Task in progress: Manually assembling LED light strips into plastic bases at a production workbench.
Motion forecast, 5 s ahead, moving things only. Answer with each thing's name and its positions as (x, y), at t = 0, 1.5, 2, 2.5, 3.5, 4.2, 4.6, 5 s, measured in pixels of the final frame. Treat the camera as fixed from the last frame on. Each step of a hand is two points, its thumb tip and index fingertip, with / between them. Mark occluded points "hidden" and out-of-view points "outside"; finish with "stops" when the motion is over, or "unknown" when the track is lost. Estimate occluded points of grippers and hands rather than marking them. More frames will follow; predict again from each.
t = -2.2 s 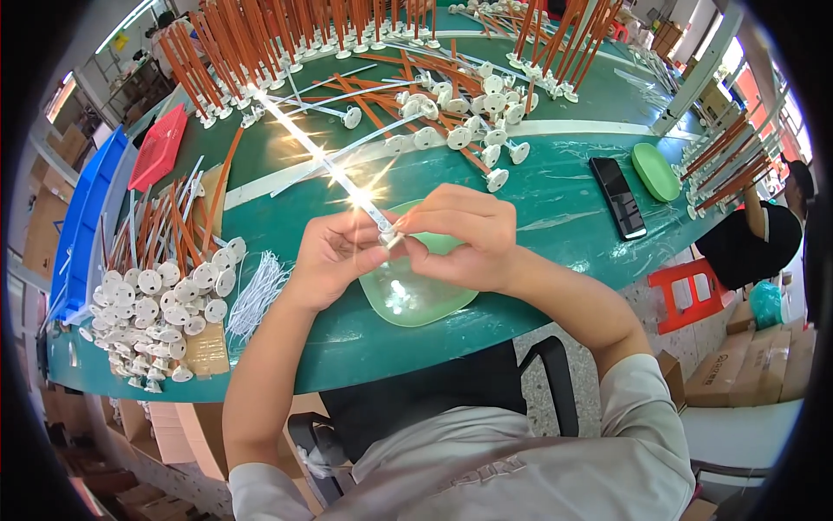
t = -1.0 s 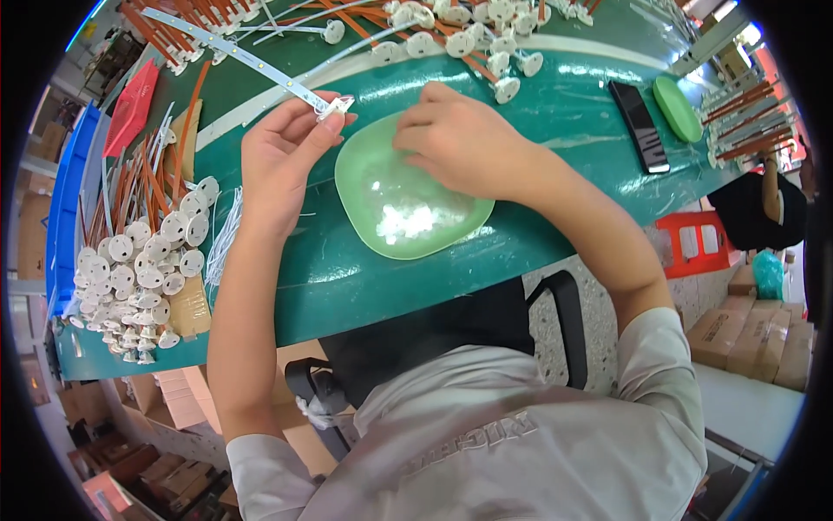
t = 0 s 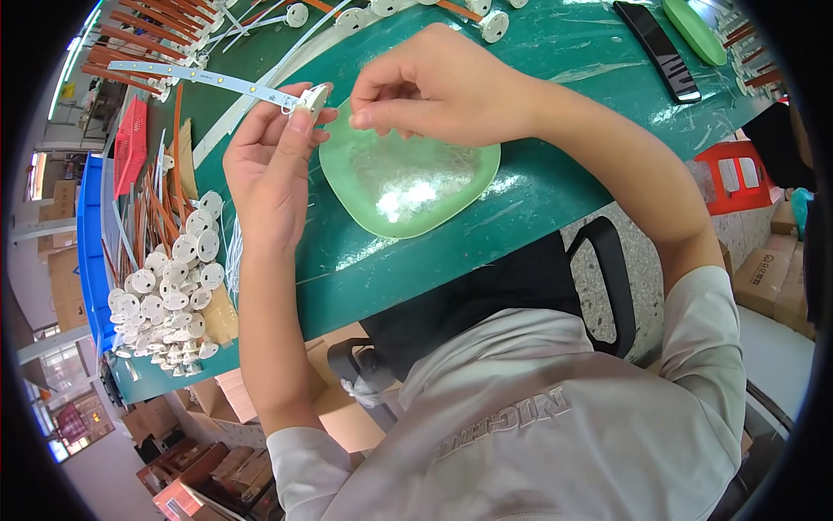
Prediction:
LED strip with round white base: (221, 81) (236, 104) (240, 116) (255, 93) (130, 148) hidden hidden hidden
LED strip with round white base: hidden hidden hidden hidden hidden (395, 3) (392, 8) (377, 9)
left hand: (301, 110)/(305, 86) (268, 114)/(283, 87) (296, 106)/(295, 89) (290, 110)/(297, 104) (156, 171)/(147, 172) (335, 84)/(322, 66) (101, 210)/(172, 104) (79, 203)/(129, 93)
right hand: (365, 122)/(373, 116) (361, 79)/(358, 65) (353, 114)/(348, 110) (354, 121)/(341, 110) (402, 28)/(392, 15) (419, 16)/(406, 8) (423, 29)/(412, 23) (416, 34)/(410, 29)

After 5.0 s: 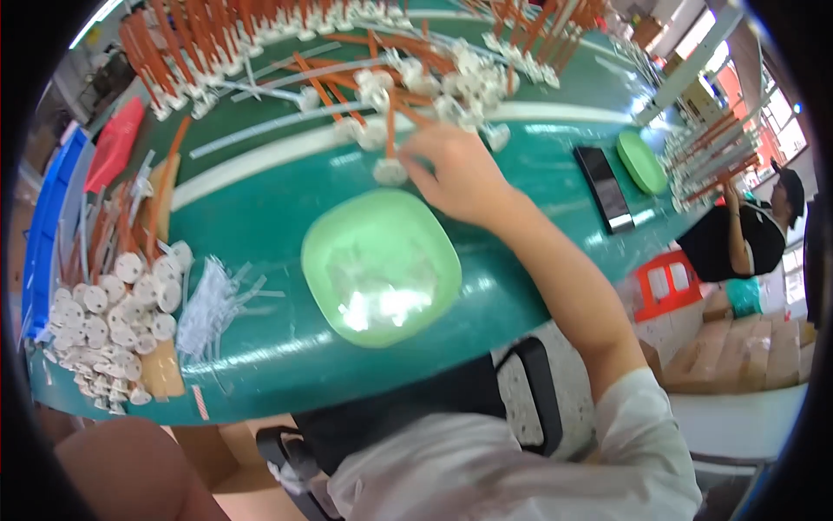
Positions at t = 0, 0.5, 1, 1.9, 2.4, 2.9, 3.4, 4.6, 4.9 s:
LED strip with round white base: (391, 130) (396, 132) (414, 130) (438, 107) (432, 73) (307, 145) (263, 160) (243, 122) (238, 131)
left hand: (112, 197)/(201, 119) (91, 140)/(167, 74) (52, 172)/(125, 93) (28, 234)/(91, 140) (167, 220)/(236, 182) (337, 272)/(349, 246) (336, 269)/(341, 219) (335, 270)/(334, 214) (328, 255)/(323, 204)
right hand: (415, 164)/(411, 157) (415, 182)/(411, 167) (424, 187)/(410, 169) (509, 153)/(514, 145) (472, 249)/(498, 218) (369, 277)/(380, 251) (365, 264)/(358, 242) (393, 285)/(366, 275) (393, 285)/(376, 278)

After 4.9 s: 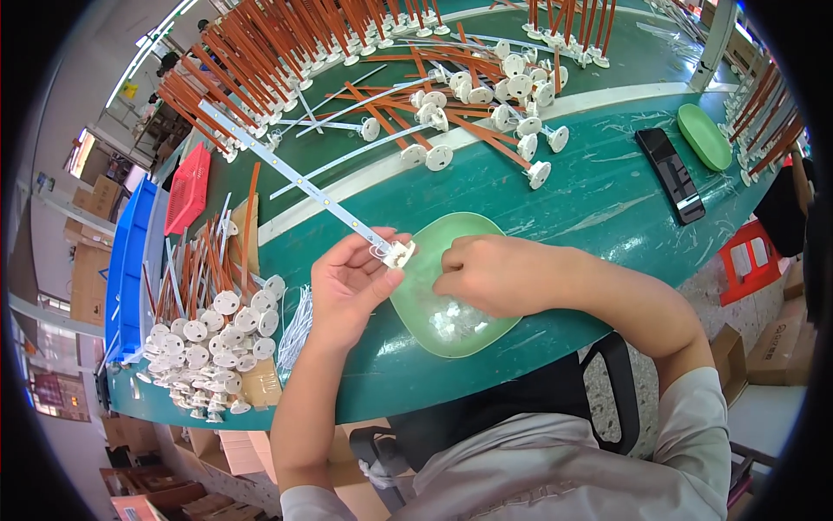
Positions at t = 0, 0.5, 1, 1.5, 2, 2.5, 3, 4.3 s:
LED strip with round white base: (299, 180) (303, 183) (303, 179) (321, 181) (341, 208) (314, 203) (316, 225) (377, 142)
left hand: (403, 277)/(392, 230) (400, 274)/(392, 231) (401, 260)/(391, 219) (386, 227)/(389, 196) (405, 244)/(404, 214) (405, 243)/(391, 220) (399, 248)/(392, 224) (427, 265)/(409, 246)
right hand: (468, 295)/(452, 290) (472, 287)/(449, 287) (450, 279)/(442, 274) (435, 260)/(435, 251) (444, 246)/(444, 236) (438, 256)/(436, 246) (430, 257)/(428, 244) (424, 265)/(423, 237)

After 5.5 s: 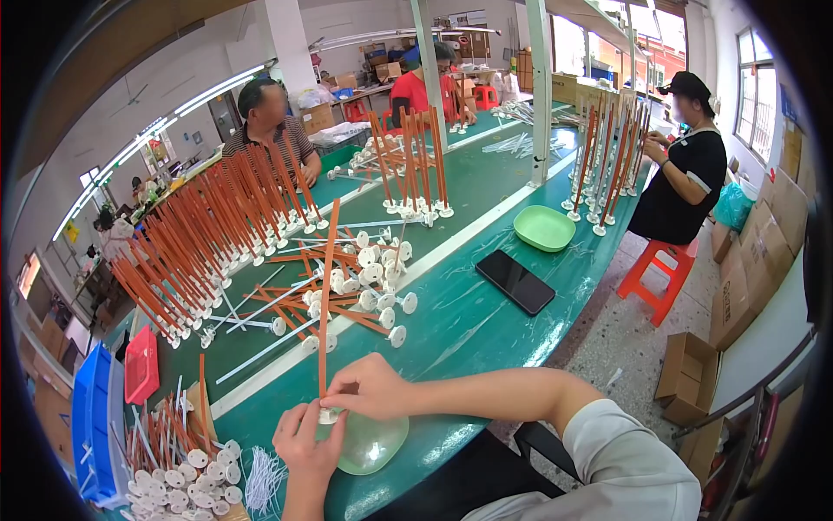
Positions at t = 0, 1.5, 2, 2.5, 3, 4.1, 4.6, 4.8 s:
LED strip with round white base: (324, 313) (280, 315) (367, 314) (365, 307) (340, 307) (348, 332) (345, 337) (343, 338)
left hand: (340, 416)/(318, 404) (284, 394)/(295, 387) (302, 399)/(323, 396) (336, 415)/(314, 396) (325, 404)/(301, 388) (330, 410)/(309, 391) stops
right hand: (329, 403)/(333, 399) (331, 358)/(332, 356) (323, 402)/(320, 396) (328, 398)/(328, 394) (336, 361)/(337, 361) (337, 402)/(326, 391) stops

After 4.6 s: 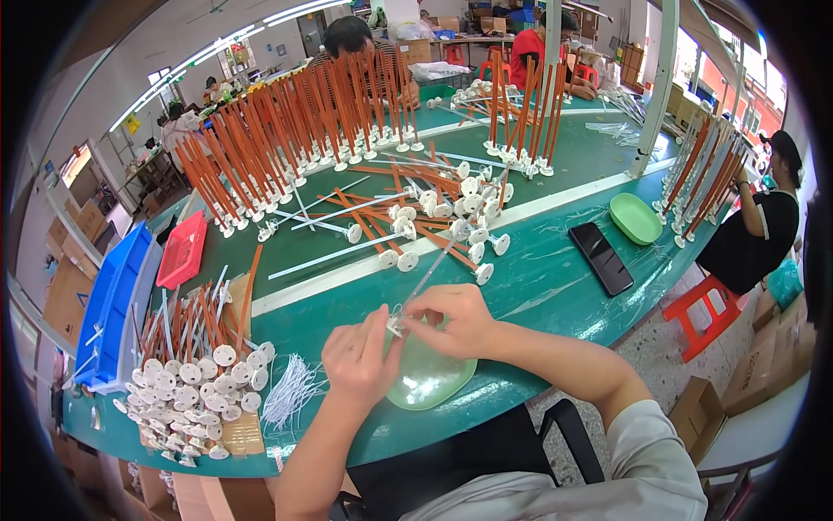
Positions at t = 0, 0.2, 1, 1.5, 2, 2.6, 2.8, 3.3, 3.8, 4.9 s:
LED strip with round white base: (440, 258) (438, 259) (435, 271) (423, 254) (445, 219) (451, 218) (436, 218) (430, 223) (357, 183) (140, 321)
left hand: (395, 332)/(386, 308) (393, 332)/(386, 310) (391, 331)/(389, 312) (387, 328)/(374, 307) (390, 327)/(370, 299) (397, 331)/(377, 303) (393, 329)/(371, 303) (370, 326)/(354, 302) (317, 297)/(300, 275) (158, 333)/(141, 326)
right hand: (410, 323)/(408, 312) (408, 325)/(407, 313) (407, 320)/(406, 319) (402, 344)/(402, 343) (412, 315)/(413, 313) (406, 318)/(400, 318) (405, 317)/(397, 321) (394, 316)/(395, 328) (407, 293)/(410, 304) (410, 318)/(405, 314)

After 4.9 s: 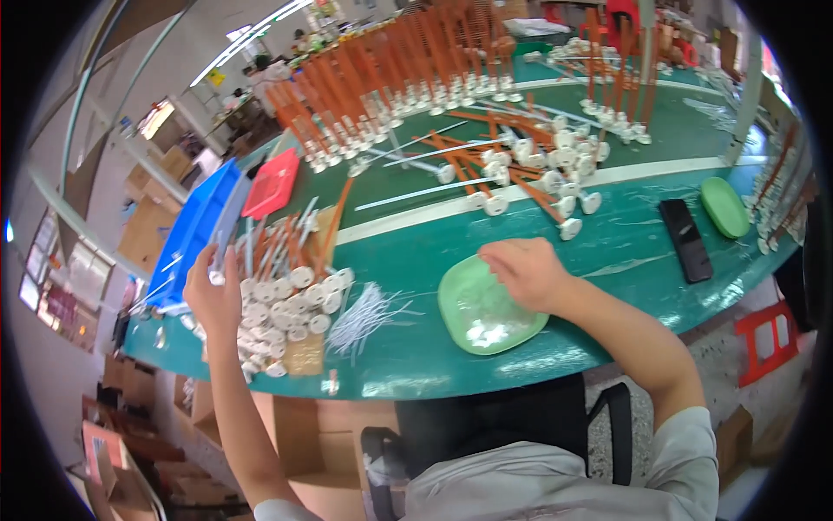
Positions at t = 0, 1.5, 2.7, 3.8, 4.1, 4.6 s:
LED strip with round white base: (423, 191) (440, 96) (403, 198) (406, 170) (427, 155) (432, 163)
left hand: (238, 252)/(222, 246) (433, 240)/(433, 235) (431, 274)/(440, 262) (452, 283)/(466, 261) (449, 285)/(469, 262) (449, 292)/(475, 267)
right hand: (491, 262)/(487, 256) (477, 185)/(480, 178) (462, 283)/(468, 272) (474, 281)/(470, 271) (477, 283)/(475, 279) (475, 287)/(474, 280)

